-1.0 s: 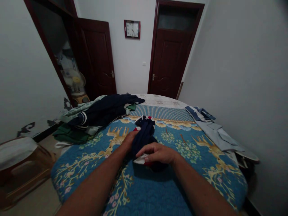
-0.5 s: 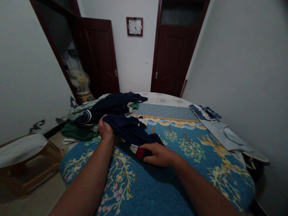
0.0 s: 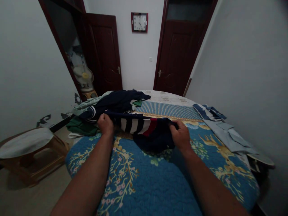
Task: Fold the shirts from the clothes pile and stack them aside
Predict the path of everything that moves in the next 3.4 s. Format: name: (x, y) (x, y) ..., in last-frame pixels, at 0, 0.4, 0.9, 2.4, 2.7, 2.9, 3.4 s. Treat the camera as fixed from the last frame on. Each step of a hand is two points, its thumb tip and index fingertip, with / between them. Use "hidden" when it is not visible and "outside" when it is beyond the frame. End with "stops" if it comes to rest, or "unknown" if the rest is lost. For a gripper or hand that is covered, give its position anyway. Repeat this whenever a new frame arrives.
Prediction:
navy shirt with red and white stripes: (146, 130) (150, 128) (154, 131) (127, 128) (140, 130) (152, 116) (147, 133)
left hand: (106, 113)/(110, 115) (116, 110)/(117, 117) (126, 115)/(121, 109) (103, 112)/(110, 108) (96, 112)/(101, 107) (107, 112)/(112, 106) (128, 117)/(121, 112)
right hand: (169, 123)/(169, 123) (177, 119)/(177, 121) (176, 124)/(174, 117) (148, 132)/(144, 131) (180, 121)/(175, 118) (196, 117)/(193, 107) (170, 122)/(167, 122)

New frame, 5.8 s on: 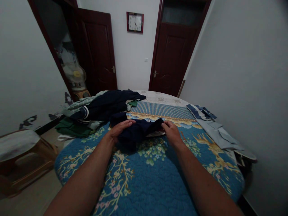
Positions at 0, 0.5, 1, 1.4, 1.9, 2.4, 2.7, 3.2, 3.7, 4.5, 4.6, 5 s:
navy shirt with red and white stripes: (137, 131) (139, 130) (132, 126) (137, 128) (142, 130) (121, 126) (117, 132) (113, 130) (137, 124) (141, 128) (140, 129) (139, 134)
left hand: (134, 124)/(135, 123) (131, 122)/(131, 121) (123, 115)/(120, 112) (149, 145)/(152, 131) (144, 151)/(147, 139) (93, 110)/(99, 108) (78, 116)/(86, 115) (79, 115)/(88, 114) (103, 112)/(108, 113) (109, 115)/(111, 115) (106, 115)/(108, 117) (106, 113)/(109, 114)

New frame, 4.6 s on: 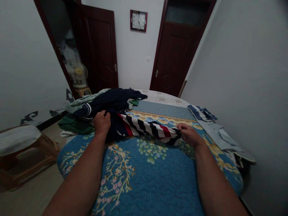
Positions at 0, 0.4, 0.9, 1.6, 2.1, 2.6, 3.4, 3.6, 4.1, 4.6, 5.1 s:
navy shirt with red and white stripes: (142, 128) (140, 132) (139, 133) (146, 125) (144, 128) (137, 129) (138, 139) (134, 140) (152, 120) (151, 126) (148, 130)
left hand: (109, 113)/(111, 115) (109, 111)/(111, 112) (108, 111)/(109, 109) (118, 111)/(112, 104) (113, 114)/(111, 107) (118, 118)/(119, 121) (122, 131)/(125, 131) (123, 133)/(125, 134) (124, 118)/(126, 116) (120, 112)/(121, 112) (132, 105)/(128, 107)
right hand: (178, 132)/(179, 130) (171, 137)/(170, 141) (155, 144)/(158, 146) (181, 118)/(180, 118) (172, 121)/(170, 120) (157, 134)/(156, 135) (149, 127)/(148, 123) (141, 133)/(142, 128) (173, 115)/(172, 117) (191, 143)/(187, 142) (183, 114)/(185, 117)

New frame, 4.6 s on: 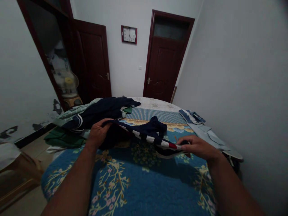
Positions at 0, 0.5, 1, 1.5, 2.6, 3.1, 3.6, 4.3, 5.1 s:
navy shirt with red and white stripes: (144, 133) (142, 137) (158, 78) (148, 124) (145, 130) (146, 131) (145, 130) (147, 130) (149, 133)
left hand: (112, 122)/(114, 121) (125, 114)/(121, 116) (139, 44)/(128, 46) (132, 136)/(126, 138) (103, 141)/(105, 143) (107, 138)/(106, 140) (105, 138)/(104, 139) (116, 143)/(113, 131) (119, 158)/(118, 162)
right hand: (182, 147)/(179, 146) (174, 119)/(176, 122) (205, 69)/(203, 72) (184, 137)/(183, 140) (193, 149)/(190, 145) (191, 149)/(189, 146) (192, 148)/(189, 145) (184, 145)/(186, 142) (199, 145)/(198, 145)

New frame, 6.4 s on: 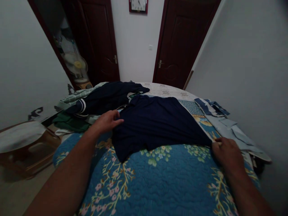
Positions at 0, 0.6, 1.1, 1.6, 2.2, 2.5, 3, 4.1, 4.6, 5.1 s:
navy shirt with red and white stripes: (155, 123) (154, 122) (155, 123) (155, 123) (155, 124) (158, 126) (160, 126) (157, 128) stops
left hand: (123, 122)/(120, 119) (116, 149)/(121, 145) (129, 152)/(137, 145) (137, 147)/(143, 146) (139, 152)/(142, 153) (131, 154)/(135, 146) (126, 144)/(128, 144) (113, 124)/(111, 123) (115, 129)/(110, 118) (105, 142)/(111, 129)
right hand: (216, 143)/(215, 142) (214, 147)/(208, 143) (212, 148)/(208, 143) (215, 143)/(209, 142) (218, 147)/(212, 145) (215, 145)/(210, 142) (144, 161)/(143, 154) (148, 160)/(148, 163) (147, 160)/(146, 161) (146, 161)/(144, 163)

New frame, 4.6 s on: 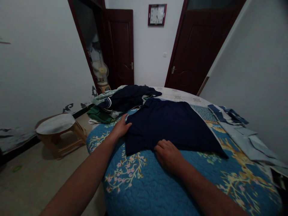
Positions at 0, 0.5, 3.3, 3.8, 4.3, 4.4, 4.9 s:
navy shirt with red and white stripes: (168, 125) (168, 126) (159, 130) (159, 130) (161, 132) (164, 132) (165, 132)
left hand: (131, 123)/(128, 114) (123, 132)/(128, 123) unknown
right hand: (157, 152)/(156, 153) (156, 152)/(155, 154) (214, 131)/(216, 133) (218, 130)/(220, 132) (219, 133)/(221, 135) (219, 134)/(221, 136) (220, 135)/(221, 138)

